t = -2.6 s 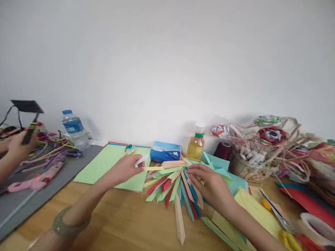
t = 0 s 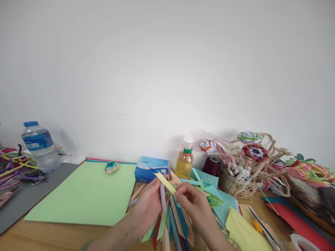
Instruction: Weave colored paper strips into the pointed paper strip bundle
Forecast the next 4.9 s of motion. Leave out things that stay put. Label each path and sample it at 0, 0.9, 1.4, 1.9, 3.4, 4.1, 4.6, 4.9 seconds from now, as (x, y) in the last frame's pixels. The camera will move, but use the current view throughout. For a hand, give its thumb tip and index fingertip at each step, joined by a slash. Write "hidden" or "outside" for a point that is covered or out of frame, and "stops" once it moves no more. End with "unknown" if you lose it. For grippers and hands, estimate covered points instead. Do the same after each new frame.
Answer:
bundle of pointed paper strips: (164, 190) (165, 190) (163, 189) (153, 177) (149, 176) stops
left hand: (164, 177)/(167, 178) (163, 178)/(167, 177) (166, 184)/(168, 178) (155, 169)/(157, 166) stops
right hand: (177, 190)/(179, 200) (172, 200)/(175, 210) (167, 206)/(165, 209) (183, 182)/(180, 186) (176, 193)/(167, 184) (177, 188)/(172, 186) (159, 218)/(155, 225) (166, 204)/(164, 208)

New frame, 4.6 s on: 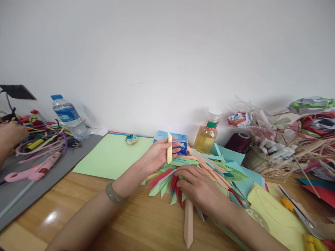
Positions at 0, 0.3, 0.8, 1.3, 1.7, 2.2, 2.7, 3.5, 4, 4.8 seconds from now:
bundle of pointed paper strips: (170, 148) (169, 147) (169, 148) (168, 146) (169, 148) (170, 149) (172, 150) (187, 176) (195, 170) (191, 157)
red folded paper strip: hidden hidden (204, 156) (192, 195) stops
peach folded paper strip: hidden hidden hidden (198, 157) (198, 157) (201, 154) (203, 158) (193, 177) (199, 171) (197, 159)
left hand: (177, 143)/(179, 138) (175, 142)/(178, 138) (176, 142)/(180, 138) (174, 140)/(179, 136) (175, 143)/(179, 138) (177, 144)/(181, 139) (179, 146)/(182, 142) (199, 166)/(205, 168) (197, 176)/(204, 162) (194, 158)/(196, 154)
right hand: (180, 185)/(176, 190) (189, 175)/(187, 178) (213, 161)/(214, 162) (213, 158)/(208, 157) (203, 163)/(200, 159) (212, 159)/(206, 156) (212, 153)/(207, 150) (200, 170)/(194, 169) (202, 169)/(197, 164) (199, 166)/(200, 179)

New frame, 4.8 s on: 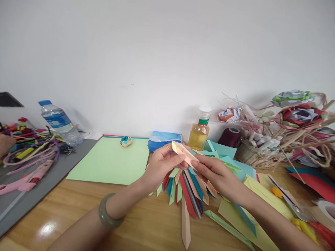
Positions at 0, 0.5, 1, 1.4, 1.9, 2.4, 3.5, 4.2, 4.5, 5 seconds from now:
bundle of pointed paper strips: (183, 154) (182, 154) (188, 172) (188, 173) (187, 172) (187, 170) (157, 136) (168, 140) (175, 148) (177, 147)
peach folded paper strip: (187, 155) (185, 155) (189, 174) (189, 175) (187, 174) (188, 171) (156, 136) (165, 141) hidden hidden
left hand: (186, 154)/(188, 150) (186, 153)/(195, 155) (191, 157)/(195, 158) (193, 162)/(197, 161) (195, 163)/(198, 167) (195, 161)/(197, 170) (158, 129)/(165, 129) (171, 135)/(177, 136) (181, 145)/(188, 140) (182, 147)/(189, 141)
right hand: (191, 162)/(193, 174) (190, 161)/(183, 167) (186, 194)/(180, 150) (186, 194)/(179, 150) (188, 189)/(181, 147) (187, 185)/(181, 147) (153, 171)/(151, 177) (180, 140)/(181, 144) (179, 142)/(178, 145) (178, 144)/(177, 149)

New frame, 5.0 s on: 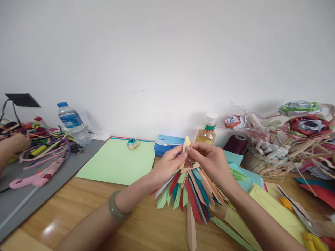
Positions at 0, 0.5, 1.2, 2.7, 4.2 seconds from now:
bundle of pointed paper strips: (185, 151) (184, 152) (181, 155) (196, 154) (179, 169)
yellow folded paper strip: (186, 149) (186, 151) (180, 159) (177, 174) hidden
left hand: (190, 152)/(196, 146) (189, 156)/(196, 151) (184, 155)/(192, 154) (170, 163)/(175, 164) (182, 145)/(189, 171)
right hand: (186, 148)/(185, 154) (186, 149)/(185, 155) (187, 148)/(187, 155) (199, 146)/(203, 155) (184, 163)/(179, 156)

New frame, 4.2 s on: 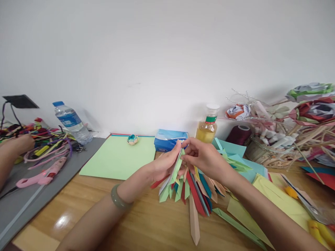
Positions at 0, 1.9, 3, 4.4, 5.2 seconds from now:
bundle of pointed paper strips: (179, 163) (178, 155) (178, 158) (183, 158) (178, 161)
left hand: (181, 139)/(190, 164) (182, 146)/(183, 144) (173, 138)/(188, 144) (172, 145)/(178, 146) (170, 140)/(179, 141)
right hand: (184, 157)/(179, 149) (183, 154)/(183, 156) (178, 152)/(180, 155) (184, 151)/(185, 154) (179, 154)/(181, 158)

